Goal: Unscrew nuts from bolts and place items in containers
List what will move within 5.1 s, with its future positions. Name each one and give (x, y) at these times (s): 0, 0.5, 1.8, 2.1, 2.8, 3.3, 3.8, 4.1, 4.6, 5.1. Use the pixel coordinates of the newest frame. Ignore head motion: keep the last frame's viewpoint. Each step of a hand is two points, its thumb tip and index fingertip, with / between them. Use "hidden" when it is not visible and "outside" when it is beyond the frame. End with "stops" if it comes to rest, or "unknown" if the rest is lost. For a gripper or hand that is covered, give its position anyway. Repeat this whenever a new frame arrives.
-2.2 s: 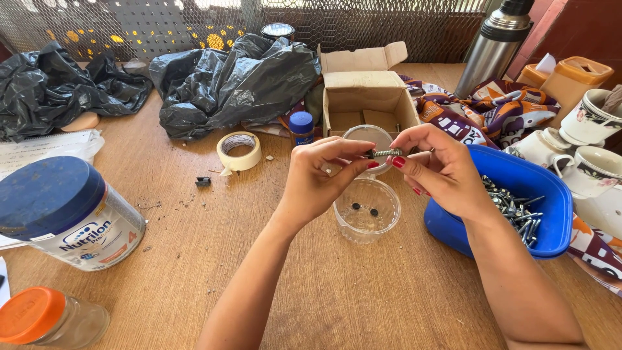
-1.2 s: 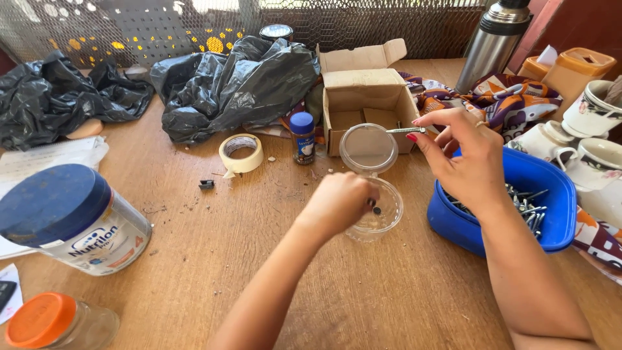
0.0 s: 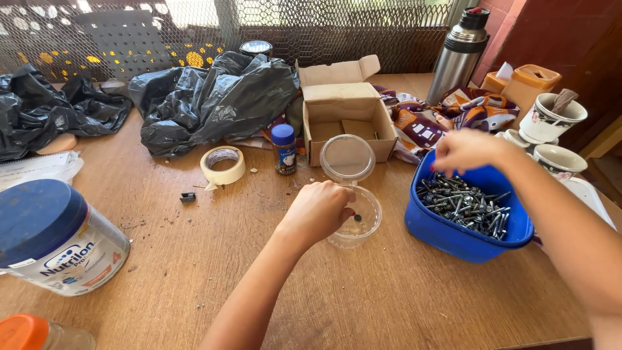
silver hex-head bolt: hidden hidden (366, 154) (368, 160) (370, 165) (367, 159) (369, 165) (363, 156) (368, 170) (368, 163)
left hand: (350, 214)/(341, 209) (350, 213)/(344, 206) (352, 163)/(355, 155) (353, 165)/(355, 157) (359, 171)/(361, 163) (354, 163)/(353, 159) (357, 169)/(359, 164) (350, 164)/(350, 160) (356, 173)/(359, 170) (353, 170)/(353, 165)
right hand: (435, 169)/(442, 175) (436, 197)/(433, 195) (370, 174)/(374, 143) (373, 172)/(375, 151) (379, 153)/(379, 175) (373, 170)/(375, 149) (376, 155)/(375, 183) (369, 171)/(369, 145) (376, 158)/(376, 185) (374, 174)/(370, 160)

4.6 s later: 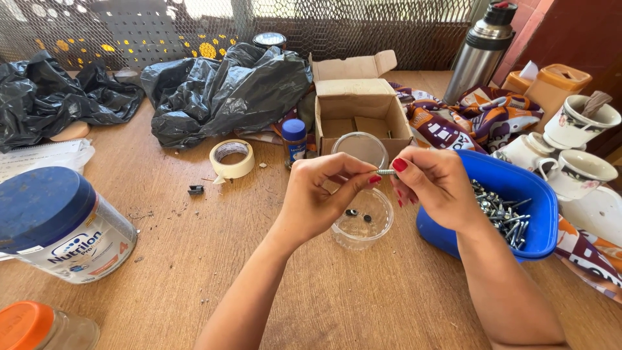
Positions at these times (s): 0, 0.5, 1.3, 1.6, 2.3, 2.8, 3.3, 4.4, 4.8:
silver hex-head bolt: (386, 172) (386, 165) (370, 156) (366, 158) (373, 167) (372, 161) (374, 166) (379, 165) (375, 169)
small black washer nut: (389, 160) (392, 164) (374, 154) (374, 156) (374, 158) (374, 160) (381, 166) stops
left hand: (374, 176)/(376, 172) (370, 172)/(370, 167) (359, 164)/(359, 160) (364, 167)/(362, 163) (364, 171)/(364, 166) (363, 167)/(362, 162) (369, 171)/(367, 165) stops
right hand: (395, 160)/(393, 189) (392, 177)/(388, 161) (375, 164)/(370, 154) (380, 150)/(371, 167) (378, 153)/(375, 187) (377, 172)/(375, 153) (386, 155)/(373, 177) (379, 172)/(375, 163) (380, 151)/(379, 189)

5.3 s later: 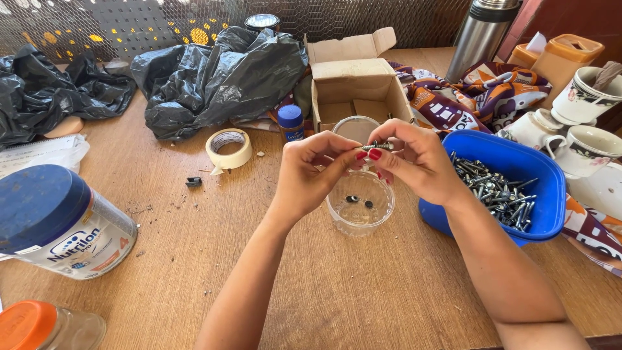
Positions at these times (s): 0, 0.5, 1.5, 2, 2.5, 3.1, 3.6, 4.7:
silver hex-head bolt: (376, 147) (373, 146) (362, 145) stops
small black washer nut: (376, 145) (372, 146) (358, 145) stops
right hand: (375, 152)/(369, 149) (385, 131)/(382, 167) (375, 148)/(370, 140) (376, 133)/(371, 154) (377, 128)/(374, 166) (380, 144)/(374, 139) (375, 139)/(367, 142) (375, 138)/(369, 142)

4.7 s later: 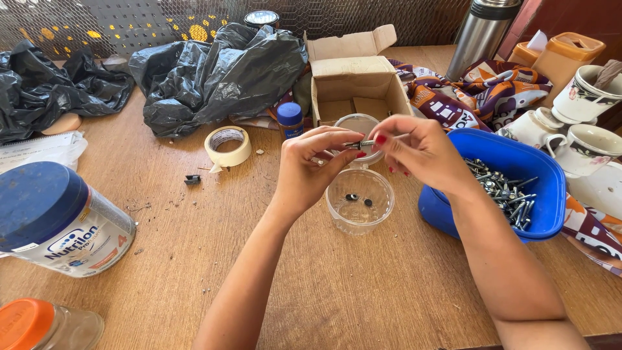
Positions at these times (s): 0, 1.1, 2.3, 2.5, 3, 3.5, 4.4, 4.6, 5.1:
silver hex-head bolt: (363, 144) (366, 144) (364, 139) (364, 141) (363, 143) (368, 143) (366, 139) (364, 135) (396, 107)
small black washer nut: (359, 145) (359, 146) (355, 142) (355, 143) (356, 144) (359, 144) (355, 141) (350, 137) (350, 175)
left hand: (361, 152)/(362, 137) (361, 152)/(364, 137) (358, 148)/(361, 133) (358, 150)/(361, 136) (359, 152)/(362, 135) (359, 151)/(364, 137) (358, 148)/(361, 131) (356, 144)/(354, 128) (367, 208)/(370, 206)
right hand: (376, 137)/(370, 140) (378, 126)/(375, 157) (375, 143)/(373, 129) (388, 118)/(374, 149) (376, 143)/(370, 139) (382, 123)/(378, 158) (381, 126)/(374, 150) (376, 138)/(376, 129) (411, 106)/(411, 90)

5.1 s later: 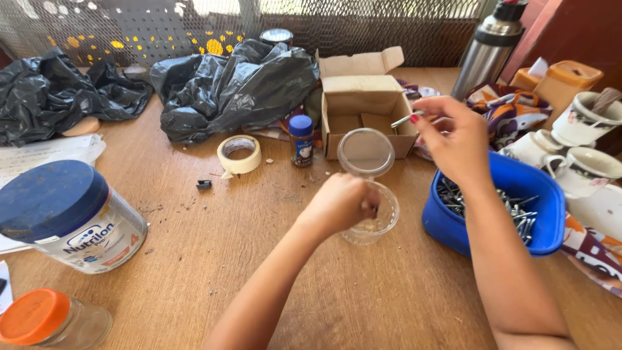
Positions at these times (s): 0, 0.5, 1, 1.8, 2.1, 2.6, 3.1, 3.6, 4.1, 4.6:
silver hex-head bolt: (405, 119) (375, 118) (395, 127) (395, 127) (395, 127) (395, 127) (395, 127) hidden hidden hidden
small black washer nut: (360, 180) (358, 209) (356, 233) stops
silver hex-head bolt: hidden hidden hidden hidden (402, 157) (395, 117) hidden hidden hidden hidden
silver hex-head bolt: hidden hidden hidden hidden hidden hidden hidden hidden (445, 143) (377, 144)
left hand: (373, 214)/(376, 212) (367, 216)/(367, 212) (364, 204)/(367, 196) (372, 193)/(369, 194) (381, 176)/(381, 171) (363, 167)/(366, 158) (366, 179)/(367, 171) (368, 188)/(366, 179) (378, 182)/(371, 167) (365, 156)/(368, 147)
right hand: (417, 118)/(418, 104) (377, 112)/(380, 106) (439, 146)/(445, 141) (462, 170)/(457, 169) (414, 167)/(411, 155) (399, 109)/(401, 101) (414, 122)/(420, 117) (456, 181)/(457, 178) (455, 151)/(449, 136) (382, 152)/(383, 133)

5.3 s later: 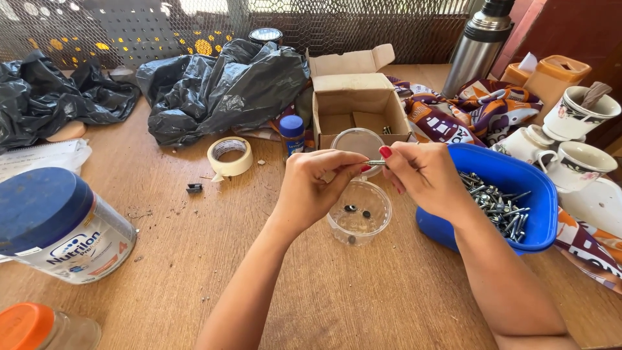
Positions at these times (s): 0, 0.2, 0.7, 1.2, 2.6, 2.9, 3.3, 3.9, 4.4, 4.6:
silver hex-head bolt: (376, 162) (376, 155) (383, 167) (377, 161) (381, 163) (382, 164) (380, 167) (381, 169) (369, 165) (365, 168)
small black washer nut: (383, 153) (384, 154) (383, 157) (383, 161) (387, 162) (387, 161) (387, 166) (388, 169) (374, 165) (372, 167)
left hand: (361, 164)/(368, 159) (357, 161)/(363, 159) (368, 172)/(372, 170) (359, 165)/(362, 164) (363, 168)/(365, 167) (363, 170)/(366, 168) (367, 172)/(370, 170) (369, 172)/(371, 173) (379, 179)/(372, 153) (376, 181)/(374, 158)
right hand: (382, 150)/(388, 183) (379, 169)/(381, 140) (390, 147)/(400, 187) (379, 171)/(381, 150) (380, 169)/(373, 166) (381, 169)/(381, 159) (388, 155)/(377, 167) (381, 155)/(386, 189) (381, 147)/(382, 174) (378, 149)/(375, 169)

